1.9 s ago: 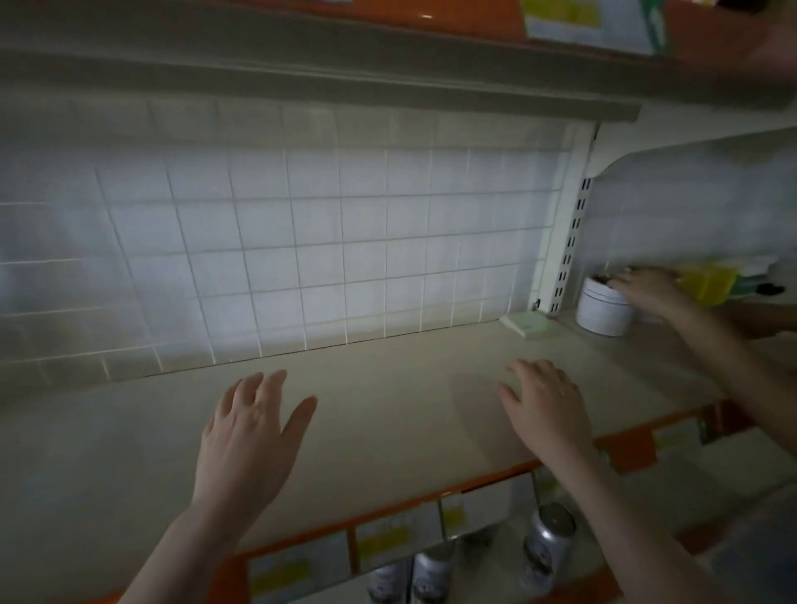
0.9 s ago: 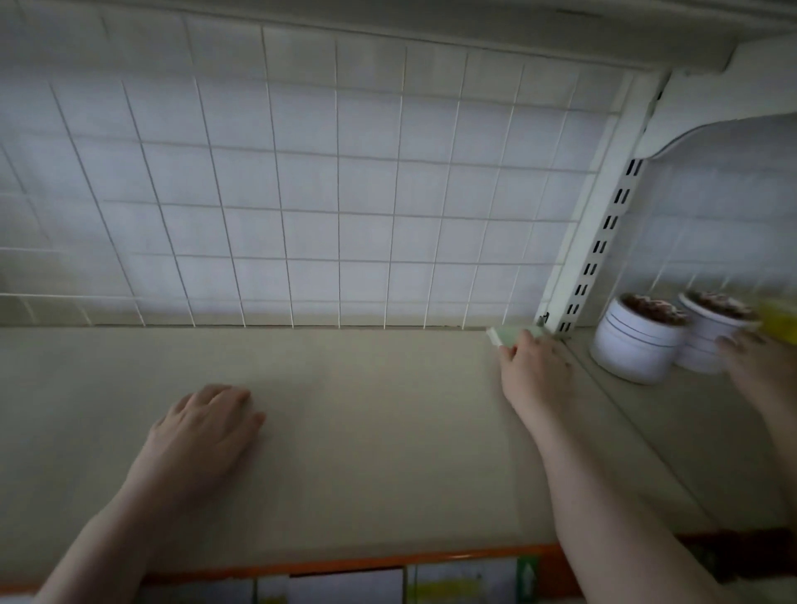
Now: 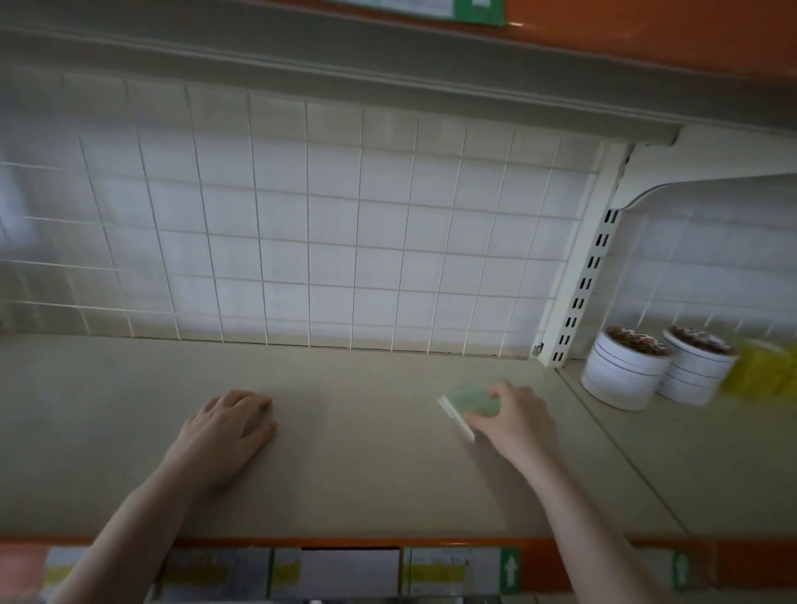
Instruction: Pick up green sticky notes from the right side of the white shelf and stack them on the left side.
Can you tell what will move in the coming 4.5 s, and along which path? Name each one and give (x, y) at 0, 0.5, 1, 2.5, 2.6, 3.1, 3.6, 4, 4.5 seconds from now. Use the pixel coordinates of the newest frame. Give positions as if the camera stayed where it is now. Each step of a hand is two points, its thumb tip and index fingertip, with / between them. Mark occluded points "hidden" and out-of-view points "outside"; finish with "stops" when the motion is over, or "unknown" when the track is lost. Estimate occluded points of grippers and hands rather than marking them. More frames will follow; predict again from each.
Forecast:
green sticky note pad: (474, 408) (462, 416) (330, 399) outside outside outside outside stops
left hand: (277, 414)/(272, 390) (252, 427)/(251, 409) (78, 454)/(70, 434) outside outside outside outside outside outside
right hand: (467, 408)/(489, 394) (455, 430)/(483, 393) (351, 390)/(348, 390) outside outside outside outside outside outside

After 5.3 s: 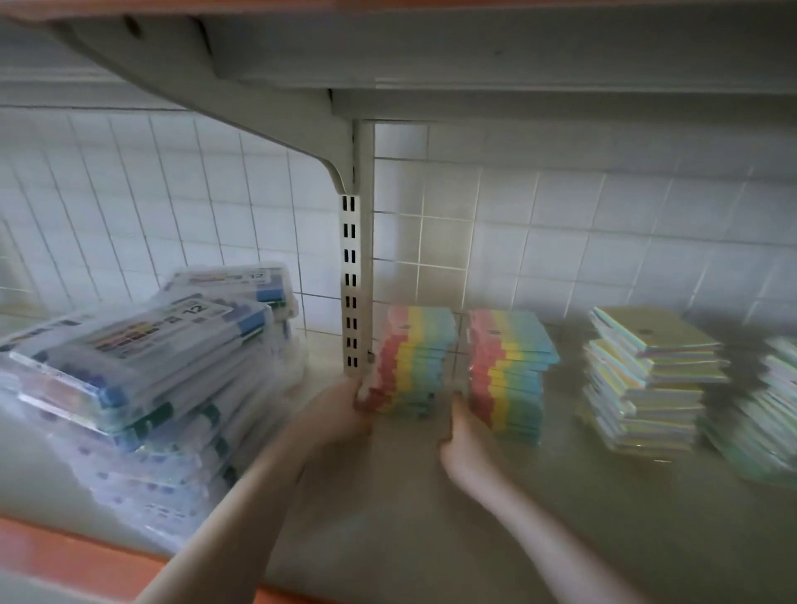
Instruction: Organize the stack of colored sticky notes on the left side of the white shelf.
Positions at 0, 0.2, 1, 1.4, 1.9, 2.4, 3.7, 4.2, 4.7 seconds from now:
left hand: (377, 415)/(382, 394) (373, 417)/(388, 399) (370, 418)/(392, 360) (401, 394)/(379, 347) (387, 396)/(394, 376) (391, 391)/(395, 360) (401, 344)/(409, 301) (401, 358)/(409, 325) (388, 359)/(409, 316)
right hand: (450, 436)/(457, 378) (448, 421)/(451, 368) (437, 421)/(439, 363) (428, 408)/(432, 363) (428, 414)/(416, 368) (430, 411)/(413, 375) (414, 368)/(427, 338) (415, 367)/(420, 344) (391, 390)/(424, 350)

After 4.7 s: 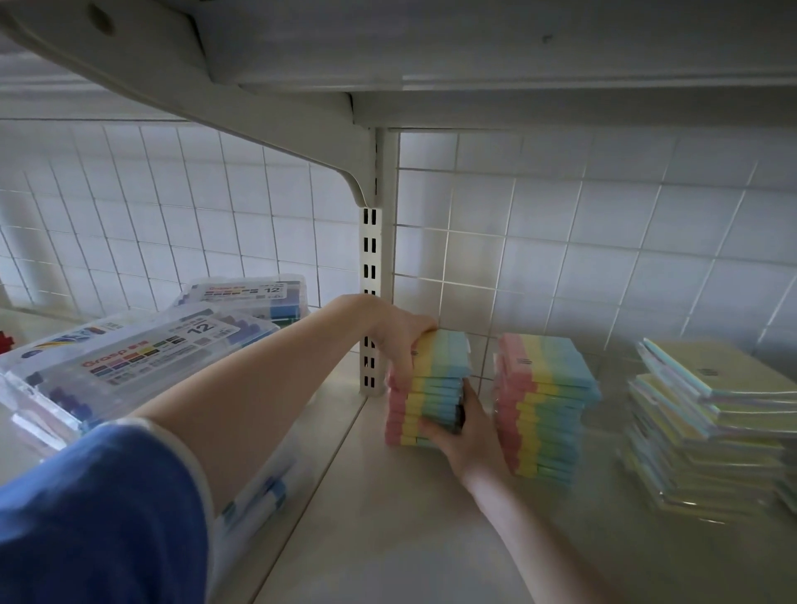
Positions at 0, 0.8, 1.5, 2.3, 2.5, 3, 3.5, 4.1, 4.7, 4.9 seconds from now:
left hand: (407, 383)/(431, 336) (406, 402)/(443, 336) (441, 336)/(398, 333) (430, 345)/(405, 366) (411, 360)/(410, 376) (386, 327)/(392, 344) (376, 442)/(383, 363) (413, 416)/(401, 357) (418, 417)/(405, 359) (416, 421)/(407, 365)
right hand: (409, 417)/(446, 374) (415, 419)/(450, 376) (417, 419)/(450, 375) (418, 411)/(455, 372) (430, 405)/(446, 370) (452, 385)/(467, 359) (472, 323)/(452, 352) (446, 298)/(443, 360) (446, 297)/(451, 358) (440, 299)/(437, 361)

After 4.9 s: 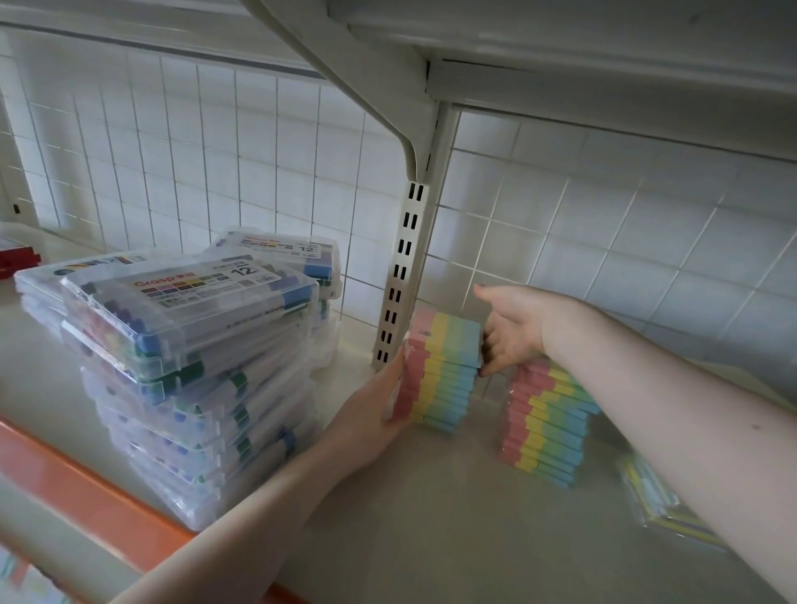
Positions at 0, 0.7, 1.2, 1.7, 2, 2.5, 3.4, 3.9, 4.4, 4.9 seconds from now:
left hand: (430, 399)/(428, 344) (426, 383)/(430, 315) (430, 401)/(420, 316) (432, 404)/(427, 321) (443, 415)/(433, 331) (426, 333)/(443, 324) (418, 319)/(438, 347) (393, 326)/(431, 356) (390, 341)/(414, 388) (401, 345)/(428, 366)

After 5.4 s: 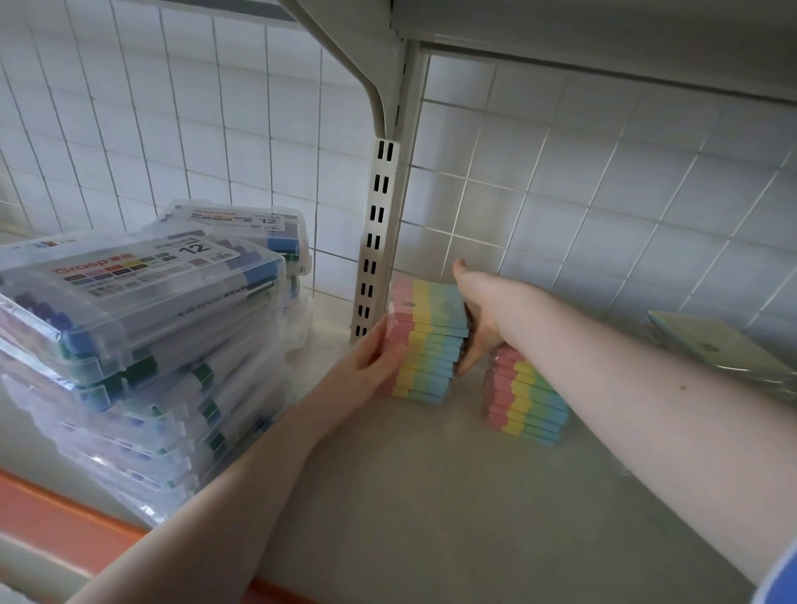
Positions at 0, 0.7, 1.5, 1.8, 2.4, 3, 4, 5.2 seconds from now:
rainbow sticky note stack: (527, 391) (527, 391) (527, 391) (527, 391) (527, 391) (544, 368) (546, 369) (552, 371)
left hand: (412, 347)/(415, 317) (420, 350)/(406, 292) (406, 305)/(408, 274) (392, 294)/(412, 273) (514, 353)/(506, 337) (528, 405)/(532, 358) (519, 332)/(547, 338) (533, 340)/(516, 298)
right hand: (449, 260)/(443, 319) (442, 266)/(444, 318) (445, 265)/(433, 311) (479, 241)/(494, 267) (599, 258)/(614, 284) (568, 271)/(546, 323) (565, 268)/(532, 325) (584, 275)/(545, 328)

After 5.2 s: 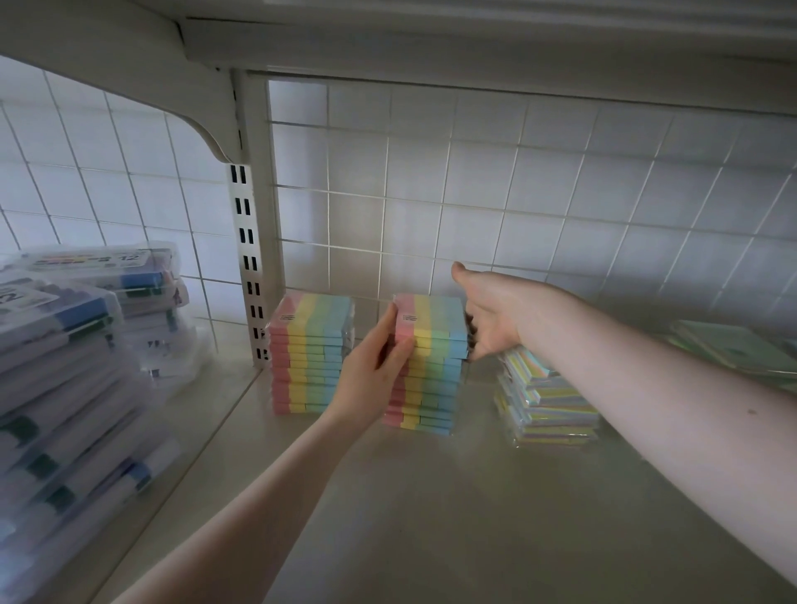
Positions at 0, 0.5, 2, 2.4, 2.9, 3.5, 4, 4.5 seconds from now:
left hand: (408, 335)/(393, 298) (406, 326)/(393, 295) (418, 392)/(395, 356) (415, 406)/(396, 362) (426, 393)/(400, 346) (398, 351)/(396, 339) (388, 346)/(409, 342) (411, 365)/(405, 338)
right hand: (451, 268)/(427, 322) (443, 266)/(425, 316) (451, 270)/(434, 323) (451, 273)/(432, 327) (453, 279)/(438, 331) (460, 287)/(436, 347) (461, 287)/(430, 347) (457, 290)/(427, 355)

